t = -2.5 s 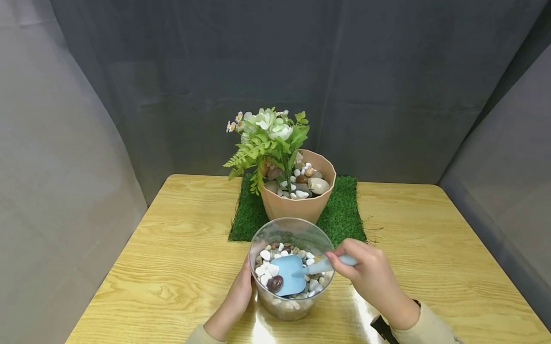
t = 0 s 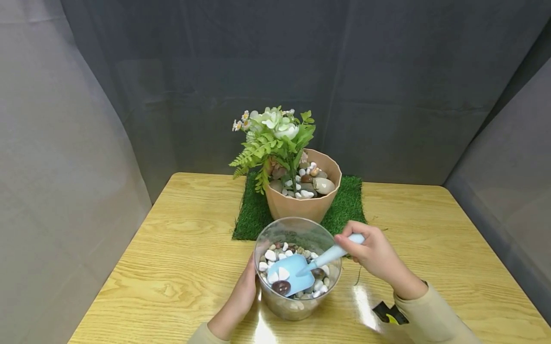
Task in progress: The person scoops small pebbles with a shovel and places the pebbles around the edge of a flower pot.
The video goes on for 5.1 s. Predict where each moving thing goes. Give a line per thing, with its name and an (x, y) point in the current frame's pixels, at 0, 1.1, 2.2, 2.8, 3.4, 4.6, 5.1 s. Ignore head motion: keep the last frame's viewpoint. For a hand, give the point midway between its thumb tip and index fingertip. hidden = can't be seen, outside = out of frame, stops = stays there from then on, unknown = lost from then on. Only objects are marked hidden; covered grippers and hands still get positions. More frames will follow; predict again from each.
light blue plastic shovel: (308, 268) (318, 238) (316, 189) (317, 188) (320, 188) (328, 211) (321, 255)
scoop of dark brown and white pebbles: (279, 282) (287, 240) (289, 189) (290, 188) (297, 188) hidden hidden
right hand: (345, 241) (362, 220) (354, 182) (354, 179) (345, 177) (376, 194) (356, 239)

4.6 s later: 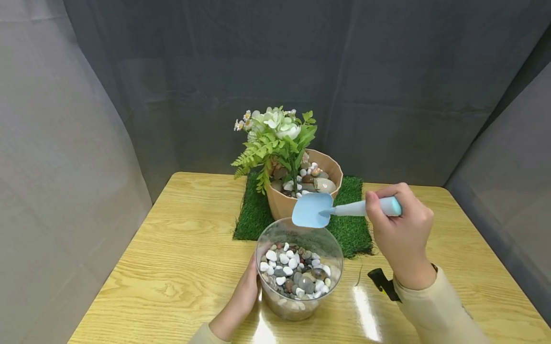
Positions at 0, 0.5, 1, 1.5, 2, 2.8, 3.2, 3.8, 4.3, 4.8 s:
light blue plastic shovel: (330, 211) (322, 256) (329, 257) (331, 257) (332, 254) (337, 250) (328, 251) (323, 249) (318, 250) (313, 254)
right hand: (379, 195) (357, 240) (355, 241) (352, 239) (355, 230) (357, 244) (352, 238) (347, 226) stops

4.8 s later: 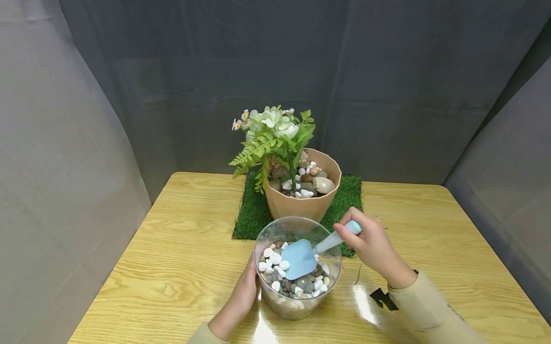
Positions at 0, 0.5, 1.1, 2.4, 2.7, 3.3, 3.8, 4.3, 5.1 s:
right hand: (344, 227) (344, 226) (348, 232) (341, 228) (339, 230) (340, 239) stops

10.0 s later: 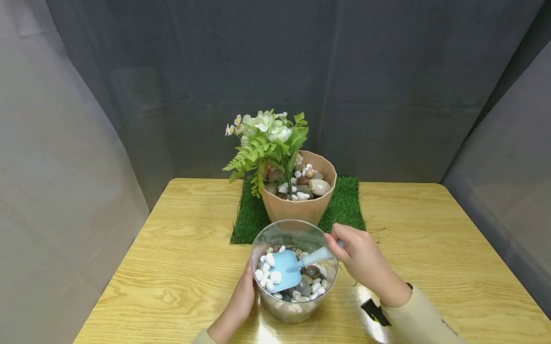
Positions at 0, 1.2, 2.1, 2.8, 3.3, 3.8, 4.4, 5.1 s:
light blue plastic shovel: (299, 265) (301, 267) (302, 263) (307, 258) (309, 253) (318, 228) (323, 194) (316, 191)
scoop of small white pebbles: (267, 272) (268, 273) (268, 270) (274, 262) (275, 254) (284, 225) (291, 188) (287, 187)
right hand: (338, 241) (344, 239) (343, 236) (350, 234) (354, 232) (366, 211) (369, 185) (357, 181)

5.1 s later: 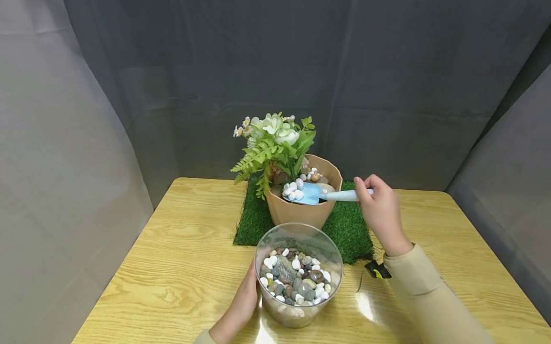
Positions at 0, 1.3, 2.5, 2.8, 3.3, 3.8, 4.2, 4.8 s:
light blue plastic shovel: (322, 195) (321, 196) (324, 192) (328, 191) (331, 218) (323, 251) (321, 261) (316, 264)
right hand: (364, 186) (355, 182) (346, 178) (359, 177) (377, 191) (352, 225) (347, 239) (343, 247)

